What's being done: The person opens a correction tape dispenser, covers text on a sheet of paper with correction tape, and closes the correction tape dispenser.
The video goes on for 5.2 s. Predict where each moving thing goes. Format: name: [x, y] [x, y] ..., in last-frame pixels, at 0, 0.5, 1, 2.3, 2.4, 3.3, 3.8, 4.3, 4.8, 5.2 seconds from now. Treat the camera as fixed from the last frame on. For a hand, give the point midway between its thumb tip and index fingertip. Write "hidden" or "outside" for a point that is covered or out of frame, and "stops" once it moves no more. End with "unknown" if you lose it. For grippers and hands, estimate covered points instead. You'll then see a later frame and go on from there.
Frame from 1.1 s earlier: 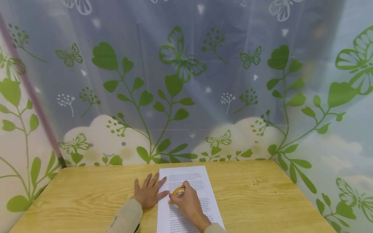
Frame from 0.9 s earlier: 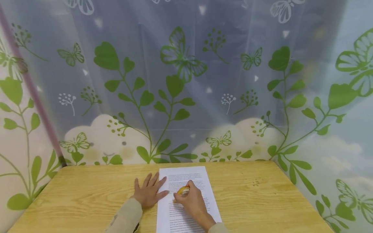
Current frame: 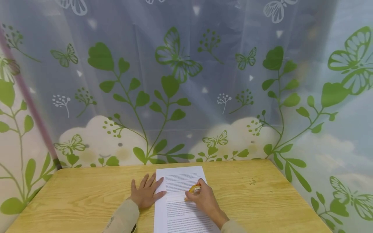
yellow correction tape dispenser: [195, 189] [203, 188] [210, 187] [218, 187] [217, 187] [195, 188] [179, 192] stops
right hand: [191, 188] [198, 186] [204, 185] [215, 177] [216, 177] [191, 180] [174, 186] stops

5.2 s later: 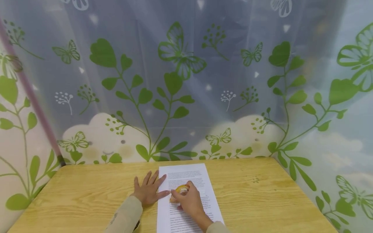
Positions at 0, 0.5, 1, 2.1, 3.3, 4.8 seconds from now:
yellow correction tape dispenser: [181, 190] [181, 190] [180, 190] [192, 189] [215, 186] [217, 184]
right hand: [178, 186] [176, 186] [176, 187] [188, 186] [210, 184] [212, 182]

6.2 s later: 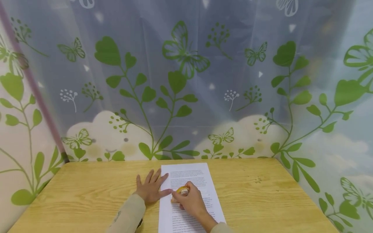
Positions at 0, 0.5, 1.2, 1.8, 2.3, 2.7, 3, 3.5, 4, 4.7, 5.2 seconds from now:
yellow correction tape dispenser: [182, 192] [181, 191] [192, 191] [204, 190] [215, 189] [220, 188] [221, 189] [217, 187] [199, 189] [203, 189] [214, 189]
right hand: [178, 187] [177, 188] [188, 188] [199, 188] [209, 187] [214, 187] [215, 187] [211, 182] [195, 186] [199, 187] [209, 187]

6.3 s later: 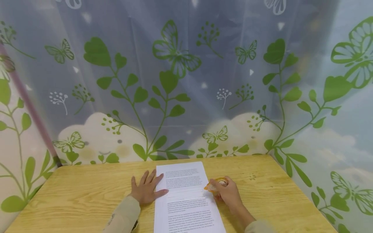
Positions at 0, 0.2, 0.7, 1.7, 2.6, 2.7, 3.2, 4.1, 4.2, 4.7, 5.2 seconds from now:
yellow correction tape dispenser: [217, 184] [203, 185] [180, 192] [177, 192] [186, 190] [189, 189] [199, 189] [201, 190] [201, 189] [199, 189] [183, 192]
right hand: [212, 175] [198, 179] [176, 186] [173, 189] [182, 187] [184, 187] [194, 186] [196, 186] [196, 186] [195, 186] [179, 187]

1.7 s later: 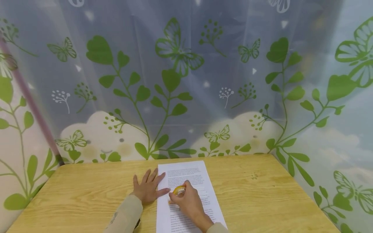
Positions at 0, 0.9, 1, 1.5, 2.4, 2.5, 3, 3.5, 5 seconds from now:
yellow correction tape dispenser: [179, 191] [188, 189] [191, 188] [201, 188] [203, 188] [203, 188] [201, 188] [185, 191] [185, 192]
right hand: [175, 188] [184, 186] [186, 186] [196, 185] [198, 185] [198, 185] [197, 185] [181, 186] [181, 190]

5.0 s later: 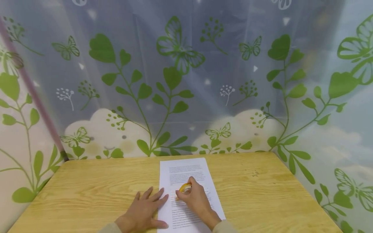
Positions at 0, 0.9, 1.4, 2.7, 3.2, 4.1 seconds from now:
yellow correction tape dispenser: [185, 188] [203, 186] [213, 185] [214, 184] [205, 185] [209, 186]
right hand: [181, 186] [199, 185] [208, 183] [208, 179] [200, 182] [204, 183]

